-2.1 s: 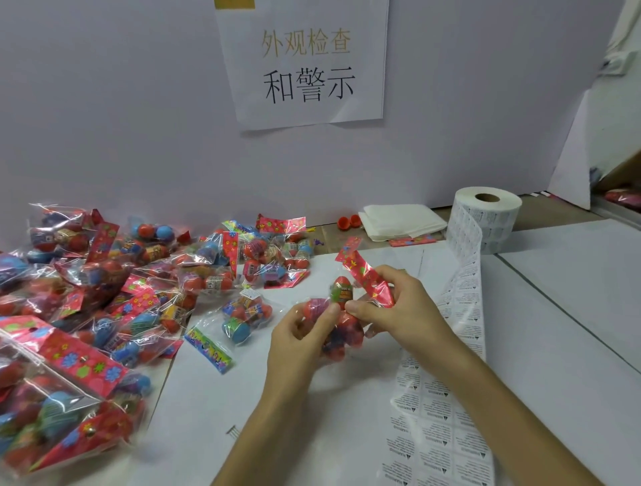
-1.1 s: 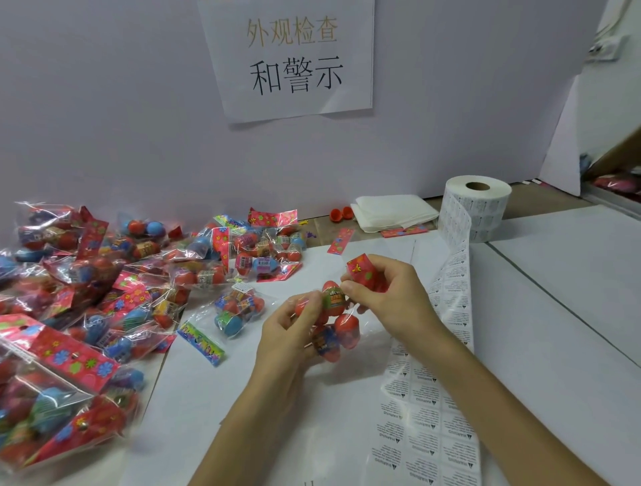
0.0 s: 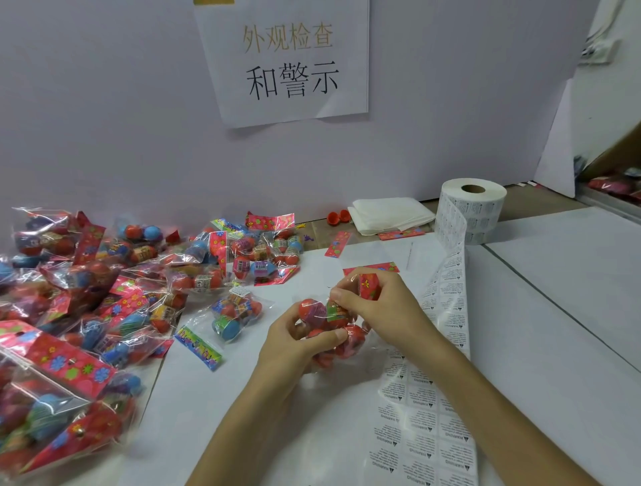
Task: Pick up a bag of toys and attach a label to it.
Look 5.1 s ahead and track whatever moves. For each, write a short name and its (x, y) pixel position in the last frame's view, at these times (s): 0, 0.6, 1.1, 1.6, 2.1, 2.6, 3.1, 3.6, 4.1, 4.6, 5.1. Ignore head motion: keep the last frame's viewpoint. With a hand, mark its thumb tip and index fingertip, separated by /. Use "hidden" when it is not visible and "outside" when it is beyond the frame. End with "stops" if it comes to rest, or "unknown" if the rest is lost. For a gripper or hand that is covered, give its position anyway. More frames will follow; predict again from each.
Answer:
small clear bag of toy eggs with red header: (335, 319) (336, 323) (333, 320) (327, 296) (334, 296) (320, 298) (296, 318) (273, 323) stops
long white strip of warning labels: (426, 381) (426, 381) (426, 381) (426, 381) (426, 381) (426, 381) (404, 370) (359, 339) (379, 320) (321, 304) (320, 305)
small white warning label: hidden hidden hidden hidden hidden hidden hidden (377, 414) (403, 353) (344, 308) (340, 307)
left hand: (349, 337)/(330, 307) (355, 340)/(333, 310) (351, 340)/(325, 308) (305, 296)/(314, 298) (325, 311)/(324, 300) (320, 310)/(295, 288) (302, 308)/(263, 273) (337, 310)/(320, 281) (374, 372)/(381, 360) (324, 320)/(332, 321) (328, 316)/(332, 304)
right hand: (330, 288)/(333, 290) (332, 294)/(334, 295) (325, 293)/(325, 288) (335, 296)/(345, 261) (346, 283)/(357, 252) (368, 260)/(380, 234) (389, 274)/(424, 235) (360, 275)/(346, 278) (402, 241)/(387, 238) (343, 284)/(343, 277) (324, 315)/(329, 297)

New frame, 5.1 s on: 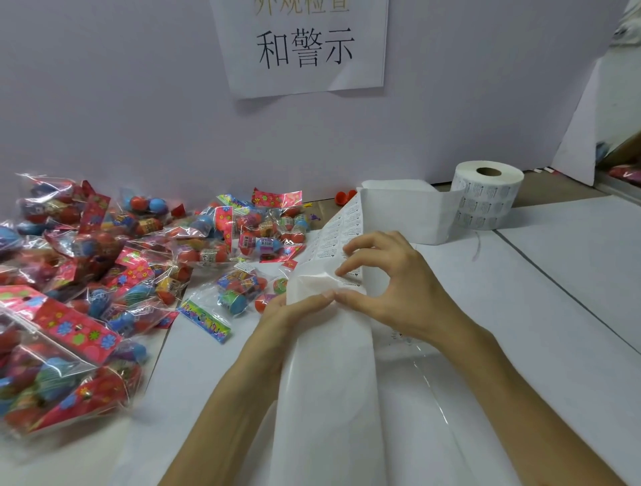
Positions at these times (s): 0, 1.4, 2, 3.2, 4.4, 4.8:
small clear bag of toy eggs with red header: (273, 291) (273, 291) (273, 291) (273, 291) (273, 291) (298, 299)
long white strip of warning labels: (329, 281) (419, 366) (409, 376) stops
small white warning label: (348, 285) (371, 236) (341, 286) (337, 279) (331, 254) (331, 256)
left hand: (336, 293)/(339, 282) (392, 354)/(413, 371) (335, 286)/(337, 285) (337, 280)/(326, 260) (266, 278)/(273, 258) (296, 294)/(296, 284)
right hand: (331, 292)/(337, 274) (377, 246)/(372, 218) (349, 289)/(329, 252) (352, 284)/(343, 278) (339, 272)/(335, 261) (322, 299)/(329, 257)

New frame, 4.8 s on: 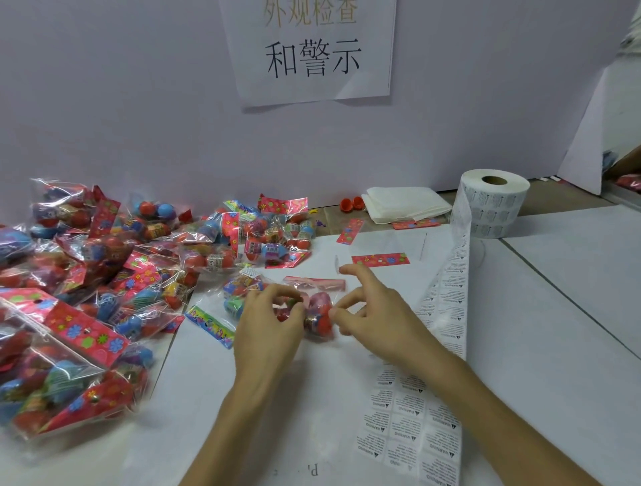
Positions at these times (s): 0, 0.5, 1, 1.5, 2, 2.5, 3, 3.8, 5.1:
small clear bag of toy eggs with red header: (306, 308) (320, 265) (304, 263) (265, 269) (264, 266) (265, 269) (268, 270) (293, 267) (295, 267)
small white warning label: (337, 264) (360, 239) (353, 235) (315, 272) (315, 271) (315, 274) (317, 278) (332, 287) (327, 292)
left hand: (301, 301)/(302, 290) (317, 282)/(263, 246) (321, 284)/(320, 276) (294, 272)/(302, 267) (303, 277)/(302, 268) (309, 279)/(297, 267) (310, 279)/(298, 271) (333, 284)/(316, 273) (323, 280)/(314, 270)
right hand: (327, 306)/(335, 265) (340, 287)/(357, 246) (343, 279)/(353, 242) (347, 294)/(318, 282) (341, 293)/(314, 279) (332, 298)/(317, 279) (337, 295)/(330, 286) (336, 270)/(334, 279) (331, 283)/(331, 279)

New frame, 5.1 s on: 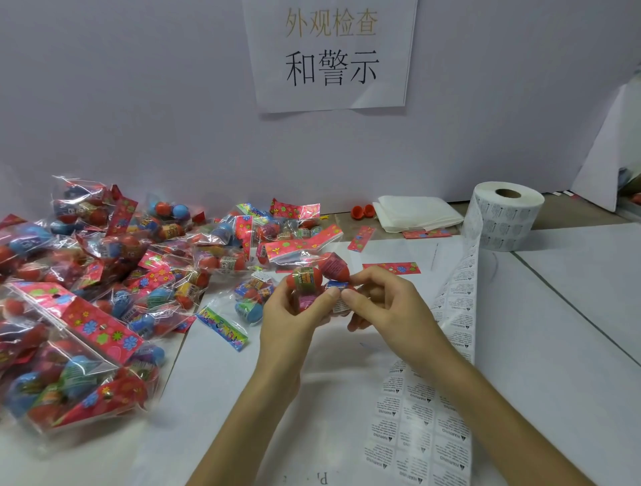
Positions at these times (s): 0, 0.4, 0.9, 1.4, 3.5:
left hand: (337, 287)/(327, 276) (331, 283)/(327, 277) (330, 289)/(323, 283) (326, 292)/(320, 285) (321, 279)/(339, 287)
right hand: (344, 290)/(344, 286) (339, 288)/(344, 286) (327, 304)/(335, 290) (335, 298)/(333, 286) outside

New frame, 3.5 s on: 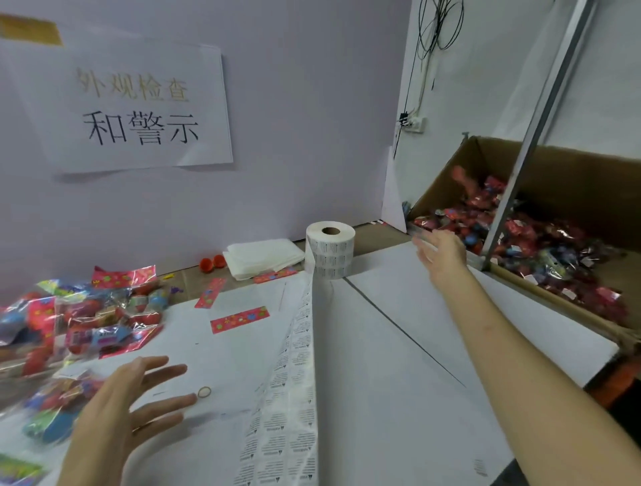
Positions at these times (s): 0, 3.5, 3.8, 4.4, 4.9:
clear bag of toy eggs with wide floral header: hidden hidden (79, 371) (91, 355) (164, 371)

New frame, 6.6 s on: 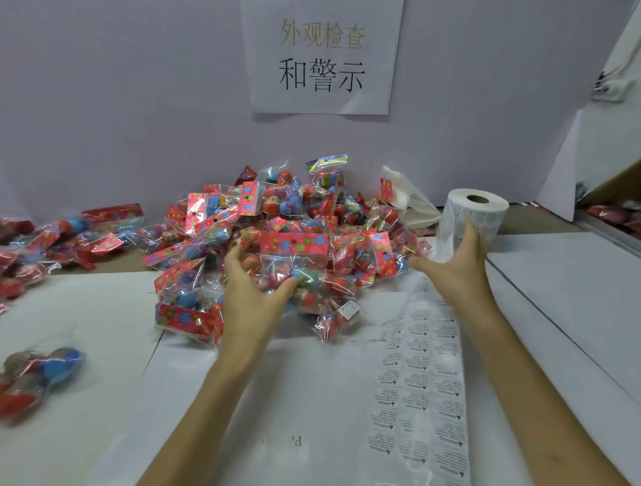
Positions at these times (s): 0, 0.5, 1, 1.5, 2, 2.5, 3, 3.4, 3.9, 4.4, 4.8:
long white strip of warning labels: (423, 356) (395, 327) (386, 294) (355, 285) (351, 291) (385, 330) (412, 368) stops
clear bag of toy eggs with wide floral header: (295, 271) (271, 282) (271, 282) (271, 282) (271, 282) (271, 282) (271, 282) (271, 282) (271, 282) (271, 282) (273, 287)
small white warning label: hidden hidden hidden hidden (335, 295) (361, 265) (346, 271) (344, 268) (341, 278) (327, 283) (314, 254)
left hand: (302, 275)/(255, 244) (309, 266)/(299, 250) (354, 320)/(364, 316) (338, 307)/(347, 295) (340, 319)/(351, 308) (368, 334)/(374, 326) (341, 283)/(355, 280) (340, 285)/(342, 273) (318, 291)/(341, 280) (281, 289)/(279, 239) (286, 281)/(246, 250)
right hand: (407, 258)/(458, 217) (383, 267)/(375, 270) (399, 245)/(385, 215) (337, 294)/(337, 277) (336, 297)/(339, 294) (361, 262)/(357, 264) (350, 268)/(344, 255) (336, 287)/(333, 262) (345, 282)/(350, 279) (337, 291)/(334, 285) (319, 311)/(311, 254)

